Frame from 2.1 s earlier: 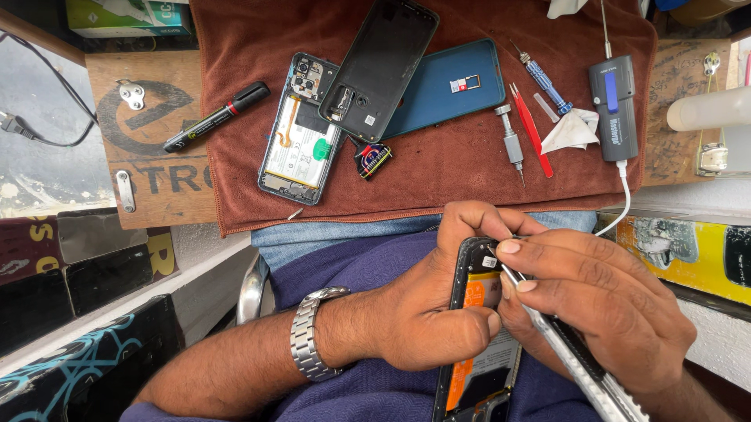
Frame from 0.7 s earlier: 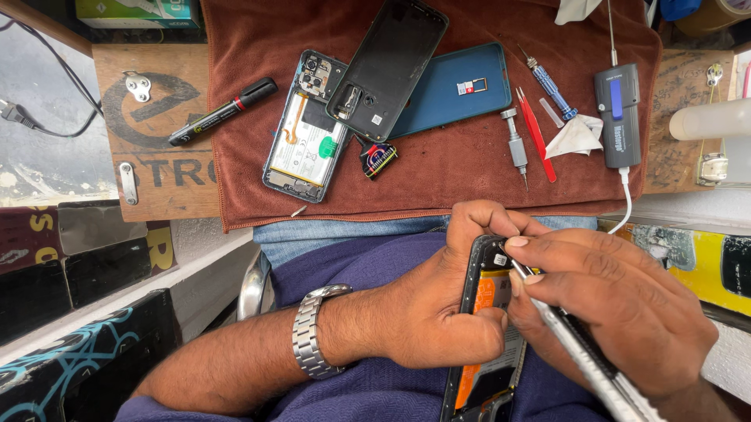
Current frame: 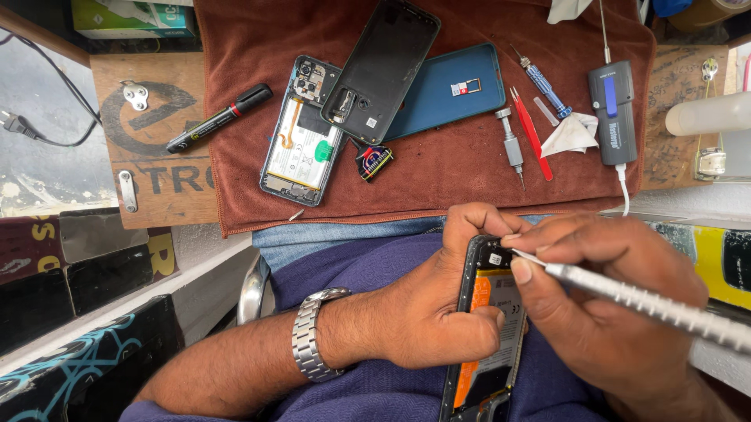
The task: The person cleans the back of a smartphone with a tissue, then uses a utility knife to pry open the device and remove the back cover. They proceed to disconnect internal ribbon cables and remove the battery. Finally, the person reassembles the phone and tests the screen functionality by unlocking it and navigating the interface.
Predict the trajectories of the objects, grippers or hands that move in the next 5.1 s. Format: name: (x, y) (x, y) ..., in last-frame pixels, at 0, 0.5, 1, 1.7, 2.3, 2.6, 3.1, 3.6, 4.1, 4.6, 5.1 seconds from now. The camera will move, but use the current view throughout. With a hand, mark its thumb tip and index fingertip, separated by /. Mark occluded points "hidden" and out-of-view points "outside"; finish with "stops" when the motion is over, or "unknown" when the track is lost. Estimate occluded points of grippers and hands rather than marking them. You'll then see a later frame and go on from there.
black smartphone with exposed battery and orange tab: (493, 352) (493, 349) (492, 348) (462, 329) (417, 329) (417, 342) stops
silver utility knife: (645, 304) (628, 337) (633, 334) (582, 259) (577, 233) (548, 271) (522, 273) (522, 277) (521, 280) (514, 278) (521, 295)
left hand: (485, 322)/(499, 243) (486, 325)/(501, 243) (487, 322)/(501, 236) (467, 298)/(500, 228) (460, 282)/(504, 263) (460, 303)/(510, 275) (464, 313)/(513, 280) (463, 304)/(510, 281) (463, 311)/(509, 285) (459, 310)/(507, 282) (461, 305)/(510, 280)
right hand: (517, 264)/(553, 253) (515, 278)/(550, 260) (507, 274)/(542, 257) (607, 241)/(621, 224) (574, 258)/(572, 208) (531, 358)/(549, 265) (509, 362)/(552, 274) (509, 357)/(554, 269) (518, 362)/(549, 275) (514, 361)/(551, 273) (506, 358)/(548, 278)

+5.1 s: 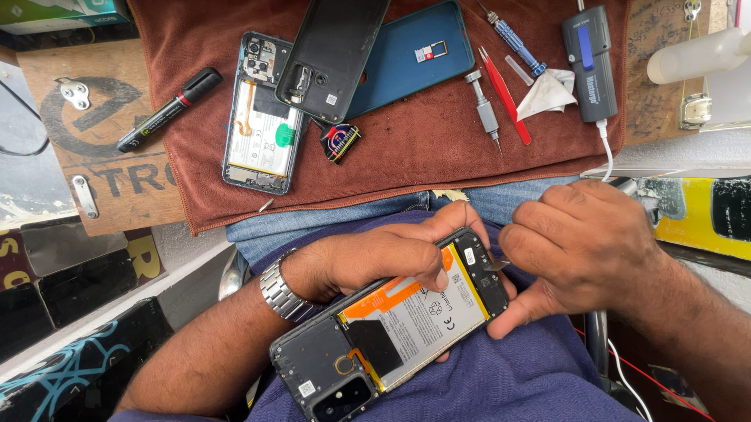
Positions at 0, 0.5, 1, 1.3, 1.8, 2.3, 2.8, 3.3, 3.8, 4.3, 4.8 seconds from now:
black smartphone with exposed battery and orange tab: (393, 328) (393, 330) (397, 322) (396, 320) (410, 203) (458, 173) (464, 232) (421, 236) (424, 258) (419, 256) (417, 253)
silver utility knife: (500, 265) (495, 251) (503, 271) (506, 265) (526, 238) (614, 185) (613, 161) (550, 183) (518, 183) (510, 186) (537, 186)
left hand: (435, 281)/(487, 251) (438, 285)/(485, 251) (437, 272)/(483, 243) (434, 268)/(483, 245) (364, 146)/(386, 87) (256, 157)/(420, 95) (371, 126)/(502, 142) (382, 181)/(467, 138) (390, 213)/(460, 142) (401, 213)/(461, 135) (376, 201)/(478, 147)
right hand: (489, 330)/(526, 245) (501, 327)/(523, 244) (483, 318)/(522, 249) (480, 316)/(519, 238) (495, 256)/(486, 210) (577, 171)/(561, 128) (544, 167)/(531, 125) (506, 232)/(542, 186) (469, 237)/(528, 195) (465, 233)/(524, 202) (530, 201)/(524, 162)

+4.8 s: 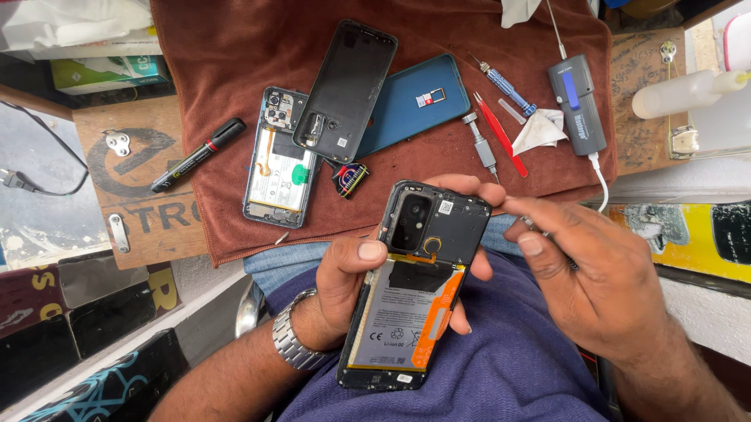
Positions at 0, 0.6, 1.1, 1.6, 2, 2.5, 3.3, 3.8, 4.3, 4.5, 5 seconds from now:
black smartphone with exposed battery and orange tab: (415, 287) (417, 293) (413, 294) (411, 289) (414, 285) (416, 287) (419, 298) stops
silver utility knife: (527, 222) (500, 224) (493, 223) (491, 219) (549, 203) (659, 261) (618, 304) (613, 304) (608, 306) (617, 302) (615, 300)
left hand: (375, 242)/(470, 188) (386, 256)/(477, 198) (382, 256)/(474, 195) (383, 247)/(469, 198) (381, 244)/(475, 185) (382, 241)/(472, 189) (379, 239)/(477, 204) (384, 243)/(476, 210) (381, 246)/(476, 209) (385, 247)/(483, 203) (387, 254)/(463, 214)
right hand: (521, 236)/(514, 200) (506, 242)/(497, 198) (495, 237)/(499, 206) (493, 229)/(496, 201) (538, 220)/(550, 194) (632, 275)/(598, 252) (544, 261)/(566, 242) (540, 258)/(561, 240) (537, 261)/(559, 243) (547, 257)/(568, 238) (530, 255)/(555, 237)

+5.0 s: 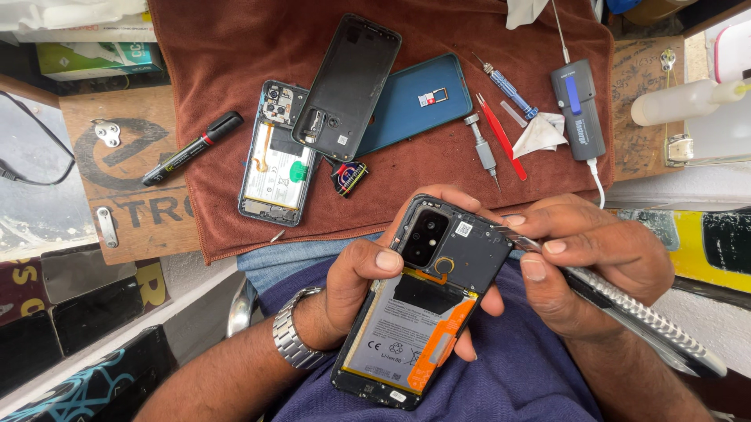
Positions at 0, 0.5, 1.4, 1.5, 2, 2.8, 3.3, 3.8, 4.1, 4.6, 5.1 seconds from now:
black smartphone with exposed battery and orange tab: (422, 301) (410, 299) (394, 317) (394, 321) (391, 333) (402, 312) (399, 316) (401, 315) (405, 319) (411, 333) (412, 333)
silver utility knife: (616, 302) (635, 272) (641, 282) (658, 306) (653, 389) (643, 263) (629, 259) (635, 270) (627, 277) (608, 260) (609, 262)
left hand: (389, 252)/(465, 214) (398, 234)/(481, 227) (406, 239)/(493, 244) (411, 245)/(496, 259) (420, 261)/(498, 287) (400, 238)/(476, 230) (408, 241)/(488, 236) (406, 243)/(475, 239) (417, 256)/(480, 246) (434, 271)/(467, 261) (435, 276)/(469, 267)
right hand: (531, 256)/(557, 238) (550, 253)/(571, 238) (554, 292)/(566, 283) (555, 307)/(568, 304) (555, 366)/(571, 352) (559, 261)/(571, 246) (546, 271)/(558, 257) (541, 263)/(560, 249) (543, 264)/(562, 247) (526, 258)/(545, 248) (521, 258)/(541, 248)

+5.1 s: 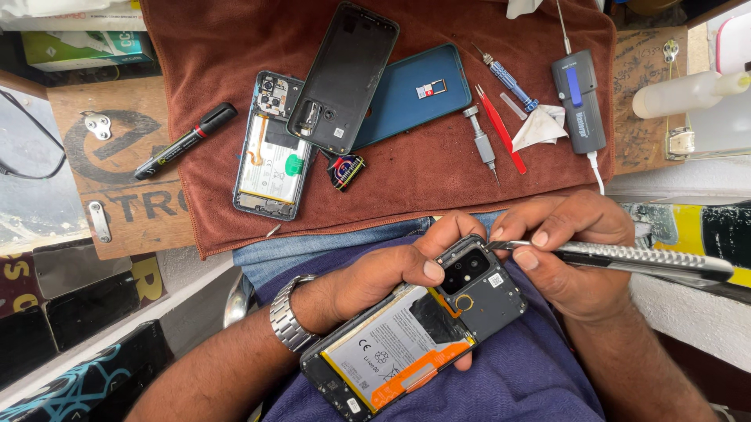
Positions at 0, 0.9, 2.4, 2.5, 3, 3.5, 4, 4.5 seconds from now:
black smartphone with exposed battery and orange tab: (413, 328) (414, 332) (413, 327) (414, 327) (415, 324) (400, 324) (398, 322) (393, 324)
silver utility knife: (613, 257) (613, 262) (613, 303) (614, 304) (629, 263) (626, 250) (623, 240) (608, 235)
left hand: (436, 271)/(471, 261) (436, 273)/(473, 264) (438, 262)/(476, 244) (438, 263)/(474, 244) (432, 264)/(472, 258) (428, 258)/(469, 267) (433, 261)/(471, 274) (433, 263)/(472, 276)
right hand: (523, 253)/(543, 243) (525, 254)/(546, 245) (521, 298)/(528, 248) (518, 294)/(528, 246) (545, 252)/(556, 237) (536, 262)/(539, 249) (535, 261)/(535, 240) (528, 274)/(530, 253)

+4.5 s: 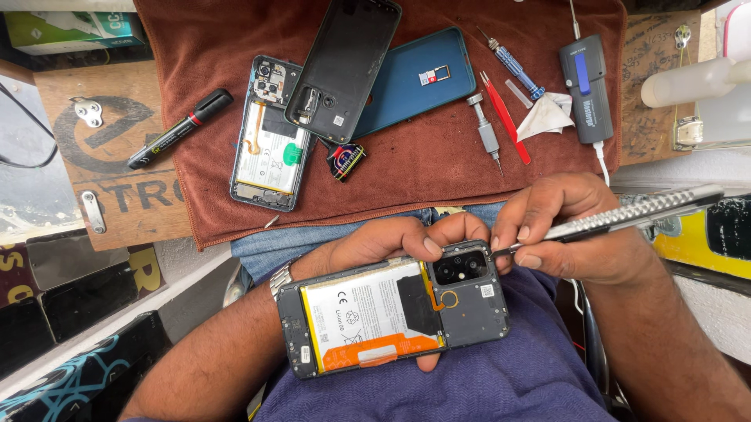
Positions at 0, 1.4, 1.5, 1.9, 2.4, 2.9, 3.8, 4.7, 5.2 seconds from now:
black smartphone with exposed battery and orange tab: (393, 311) (405, 318) (405, 319) (407, 320) (410, 317) (406, 305) (412, 294) stops
silver utility knife: (613, 219) (630, 243) (631, 250) (630, 252) (624, 231) (633, 241) (648, 243) (635, 261) (623, 256)
left hand: (434, 248)/(473, 263) (448, 260)/(481, 248) (449, 259)/(482, 247) (448, 261)/(485, 249) (449, 259)/(490, 252) (432, 243)/(476, 229) (429, 186)/(496, 219) (429, 200)/(488, 203) (426, 204)/(474, 217)
right hand: (530, 260)/(533, 239) (534, 237)/(553, 233) (535, 240)/(554, 239) (534, 242)/(554, 239) (530, 223)/(543, 221) (544, 239)/(555, 233) (559, 238)/(572, 242) (551, 234)/(563, 234) (544, 242)/(556, 235)

